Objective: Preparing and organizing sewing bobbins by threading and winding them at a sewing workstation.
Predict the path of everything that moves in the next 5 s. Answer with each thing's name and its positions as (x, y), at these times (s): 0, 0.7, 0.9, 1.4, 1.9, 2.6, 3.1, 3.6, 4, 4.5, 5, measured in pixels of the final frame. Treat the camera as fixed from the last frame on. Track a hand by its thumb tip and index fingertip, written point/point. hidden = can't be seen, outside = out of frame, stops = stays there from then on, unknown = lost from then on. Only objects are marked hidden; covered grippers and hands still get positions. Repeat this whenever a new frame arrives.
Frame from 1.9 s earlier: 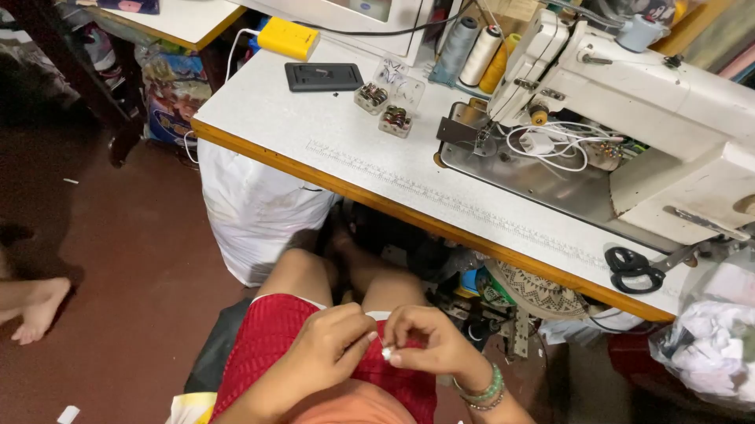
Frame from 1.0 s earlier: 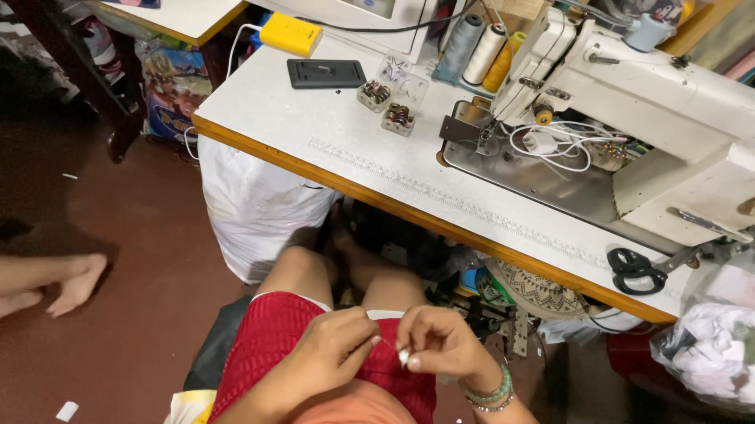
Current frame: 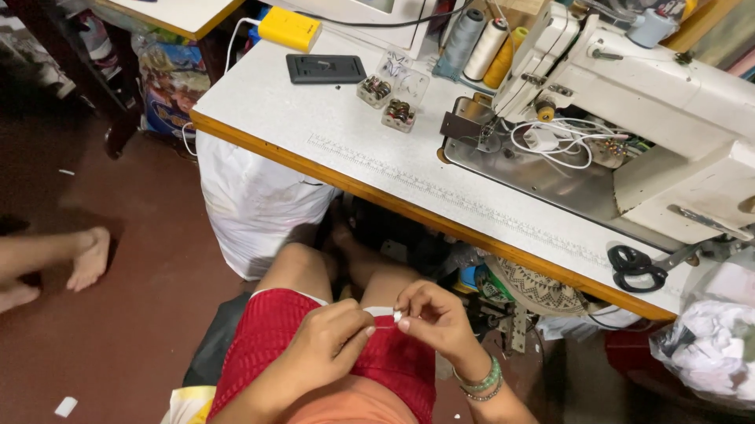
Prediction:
small metal bobbin with white thread: (398, 316) (390, 309) (394, 343) (397, 321) (390, 321) (386, 316) (384, 322) (379, 328) (392, 315) (387, 317) (387, 320)
left hand: (371, 326)/(369, 331) (381, 336)/(379, 342) (373, 319)/(372, 322) (382, 331)/(376, 339) (387, 332)/(387, 333) (382, 328)/(385, 327) (379, 324)/(381, 327) (374, 314)/(374, 321) (378, 320)/(384, 309) (379, 328)/(385, 311) (380, 330)/(383, 316)
right hand: (398, 319)/(415, 320) (390, 314)/(398, 309) (396, 347)/(410, 336) (398, 325)/(418, 320) (386, 321)/(404, 320) (389, 320)/(406, 315) (380, 331)/(396, 323) (382, 334)/(399, 331) (395, 322)/(410, 319) (391, 320)/(404, 315) (389, 322)/(397, 314)

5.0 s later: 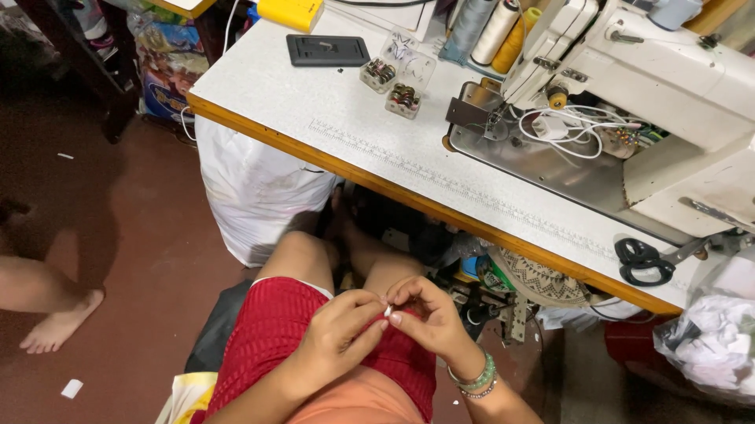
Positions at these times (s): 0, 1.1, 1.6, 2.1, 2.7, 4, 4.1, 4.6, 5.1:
small metal bobbin with white thread: (388, 311) (372, 298) (380, 316) (370, 299) (362, 293) (398, 340) (392, 337) (393, 334) (390, 328)
left hand: (382, 321)/(384, 307) (365, 306)/(368, 295) (379, 322)/(383, 310) (364, 307)/(367, 294) (359, 301)/(360, 291) (396, 346)/(400, 338) (390, 345)/(394, 331) (391, 342)/(395, 332) (388, 336)/(391, 323)
right hand: (390, 313)/(398, 305) (378, 329)/(377, 332) (382, 308)/(381, 313) (382, 320)/(383, 329) (377, 326)/(382, 337) (422, 309)/(417, 317) (407, 303)/(404, 313) (404, 306)/(401, 314) (402, 306)/(400, 315)

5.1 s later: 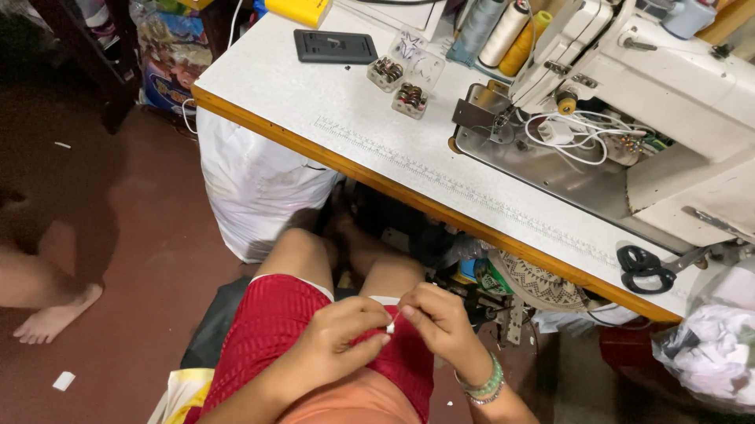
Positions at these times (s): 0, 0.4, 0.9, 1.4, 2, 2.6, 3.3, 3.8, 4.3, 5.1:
small metal bobbin with white thread: (390, 327) (374, 302) (383, 326) (378, 317) (377, 314) (376, 313) (376, 311) (377, 312) (377, 312) hidden
left hand: (388, 335)/(392, 323) (371, 313)/(372, 299) (382, 333)/(388, 321) (376, 324)/(378, 310) (377, 320)/(378, 310) (376, 319)/(375, 308) (376, 318)/(375, 309) (378, 319)/(375, 310) (378, 319)/(375, 309) (371, 312)/(374, 310)
right hand: (403, 306)/(400, 315) (391, 329)/(391, 336) (387, 317)/(387, 322) (385, 320)/(388, 326) (387, 317)/(391, 324) stops

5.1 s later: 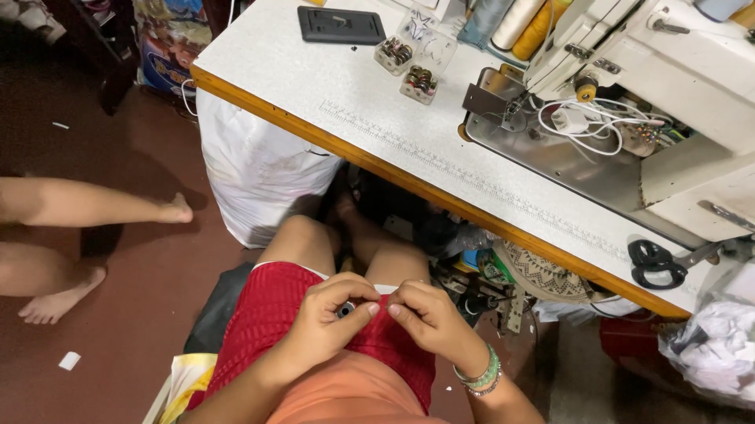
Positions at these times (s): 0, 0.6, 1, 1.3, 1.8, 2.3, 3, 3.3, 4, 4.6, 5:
left hand: (375, 304)/(378, 302) (330, 254)/(313, 219) (340, 264)/(330, 235) (359, 338)/(361, 318) (352, 330)/(358, 313) (348, 334)/(355, 314) (349, 333)/(356, 313) (348, 333)/(355, 314) stops
right hand: (390, 305)/(393, 315) (402, 289)/(405, 246) (396, 296)/(396, 261) (396, 297)/(395, 270) (394, 295)/(393, 274) (398, 291)/(394, 273) (394, 293)/(392, 277) (395, 294)/(392, 277) (396, 296)/(393, 279) (399, 288)/(398, 277) (406, 286)/(402, 278)

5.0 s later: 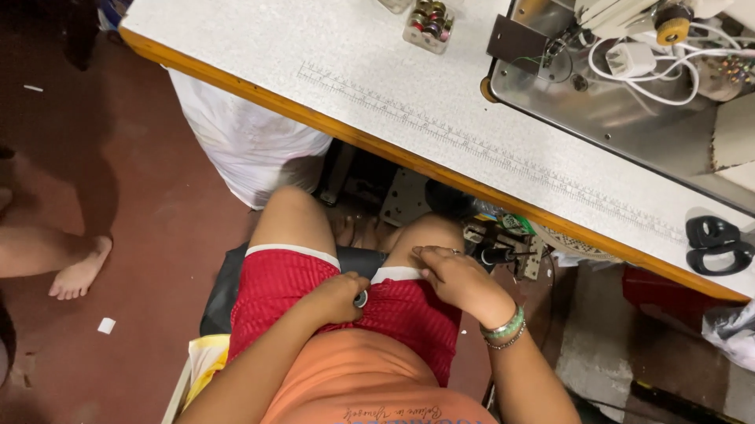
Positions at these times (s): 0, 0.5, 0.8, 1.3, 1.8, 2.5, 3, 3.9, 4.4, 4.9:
small spool of white thread: (360, 299) (361, 299) (361, 300) (360, 304) (363, 308) (375, 310) stops
left hand: (357, 314)/(366, 293) (358, 313)/(367, 293) (358, 314)/(368, 291) (353, 313)/(366, 292) (350, 315)/(371, 296) (362, 314)/(381, 304) (373, 324)/(384, 302) (369, 234)/(371, 225) (386, 218)/(383, 216) (399, 197)/(396, 195)
right hand: (418, 271)/(414, 259) (416, 274)/(409, 260) (410, 275)/(407, 261) (412, 269)/(408, 256) (436, 247)/(437, 235) (467, 277)/(455, 256) (460, 267)/(456, 256) (468, 272)/(457, 260) (462, 270)/(452, 264) (459, 277)/(452, 260)

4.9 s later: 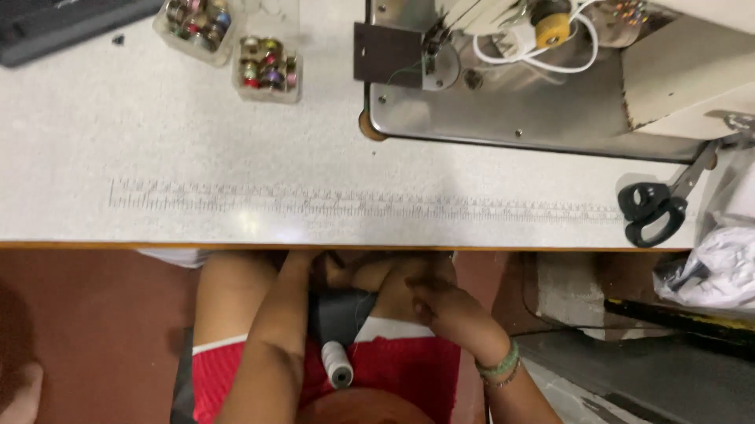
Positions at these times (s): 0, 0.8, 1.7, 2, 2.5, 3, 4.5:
small metal bobbin with white thread: hidden hidden (353, 258) (348, 291) (309, 320) (228, 333) (221, 363)
left hand: (334, 231)/(332, 225) (356, 239)/(354, 232) (352, 267)/(353, 252) (348, 305)/(351, 289) (303, 344)/(312, 325) (222, 358)/(225, 332) (206, 395)/(208, 385)
right hand: (419, 312)/(407, 290) (416, 309)/(405, 278) (405, 303)/(396, 275) (379, 316)/(362, 287) (330, 324)/(328, 319) (333, 245)/(333, 239) (253, 354)/(224, 313)

